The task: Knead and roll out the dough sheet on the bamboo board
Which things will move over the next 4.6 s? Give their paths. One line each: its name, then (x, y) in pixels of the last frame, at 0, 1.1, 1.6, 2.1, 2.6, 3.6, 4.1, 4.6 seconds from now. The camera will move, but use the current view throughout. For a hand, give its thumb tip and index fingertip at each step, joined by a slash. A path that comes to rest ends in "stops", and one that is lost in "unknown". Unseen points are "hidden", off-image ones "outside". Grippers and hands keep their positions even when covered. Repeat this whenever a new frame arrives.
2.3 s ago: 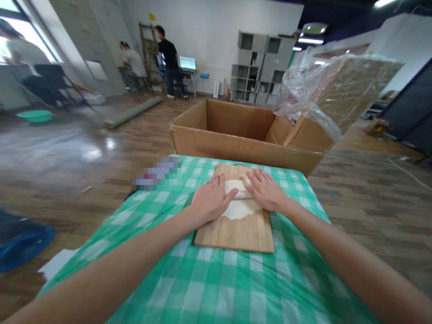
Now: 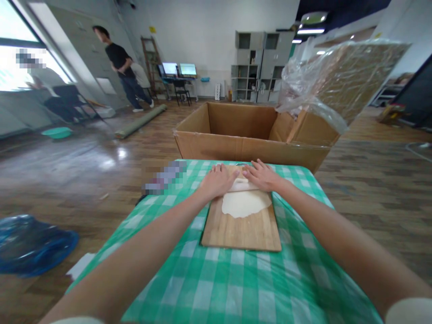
wooden rolling pin: (241, 186) (245, 185) (247, 204) (244, 184) (244, 193) (242, 190) (241, 182) (241, 177)
left hand: (240, 177)/(234, 170) (243, 181)/(230, 168) (249, 218)/(237, 191) unknown
right hand: (245, 181)/(243, 174) (245, 173)/(243, 168) (254, 214)/(257, 188) (247, 178)/(245, 171) (248, 188)/(248, 177) (248, 188)/(250, 177) (246, 176)/(255, 168) unknown

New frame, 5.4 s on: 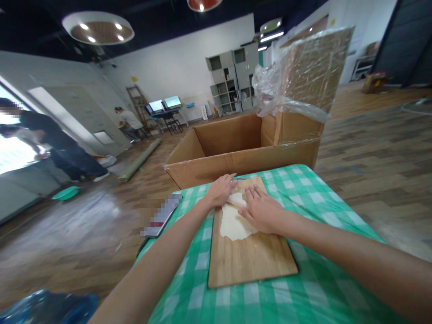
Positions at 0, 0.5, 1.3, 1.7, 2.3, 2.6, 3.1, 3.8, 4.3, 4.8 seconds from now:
wooden rolling pin: (238, 206) (241, 201) (240, 206) (247, 194) (250, 188) (252, 197) (254, 190) (252, 191) (247, 191) (245, 191)
left hand: (234, 183)/(237, 178) (236, 182)/(238, 177) (241, 183)/(245, 178) (242, 171)/(233, 172) (242, 174)/(234, 175) (248, 184)/(244, 175) (253, 178)/(247, 169) (243, 182)/(240, 177) (236, 188)/(235, 181) (230, 182)/(230, 177)
right hand: (240, 210)/(246, 190) (243, 208)/(249, 189) (243, 214)/(250, 194) (254, 196)/(253, 186) (257, 180)/(255, 176) (260, 197)/(263, 187) (267, 188)/(264, 185) (264, 185)/(264, 181) (257, 181)/(255, 179) unknown

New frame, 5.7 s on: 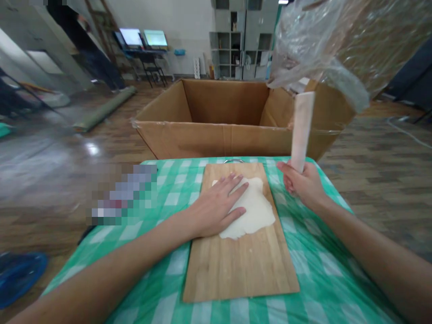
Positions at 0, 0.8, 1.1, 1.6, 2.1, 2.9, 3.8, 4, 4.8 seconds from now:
wooden rolling pin: (300, 140) (278, 114) (269, 123) (262, 122) (258, 129) (261, 129) (270, 125) (266, 132) (270, 128)
left hand: (246, 211)/(248, 185) (257, 241)/(263, 207) (251, 225)/(263, 206) (249, 223)/(263, 208) (247, 228)/(262, 209) (260, 234)/(261, 206) stops
right hand: (276, 164)/(289, 179) (242, 145)/(256, 161) (238, 156)/(251, 169) (239, 154)/(251, 165) (233, 155)/(248, 167) (242, 142)/(256, 156) (250, 145)/(259, 157) (244, 155)/(256, 166) (253, 145)/(262, 155)

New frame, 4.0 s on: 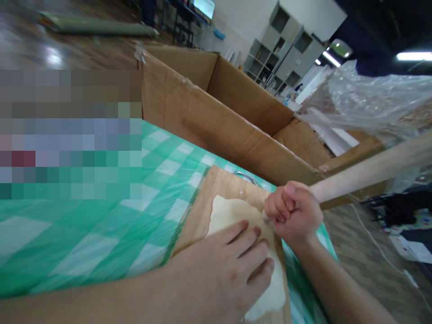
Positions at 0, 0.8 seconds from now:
wooden rolling pin: (351, 180) (337, 171)
right hand: (288, 187)/(298, 211) (295, 177)/(303, 197)

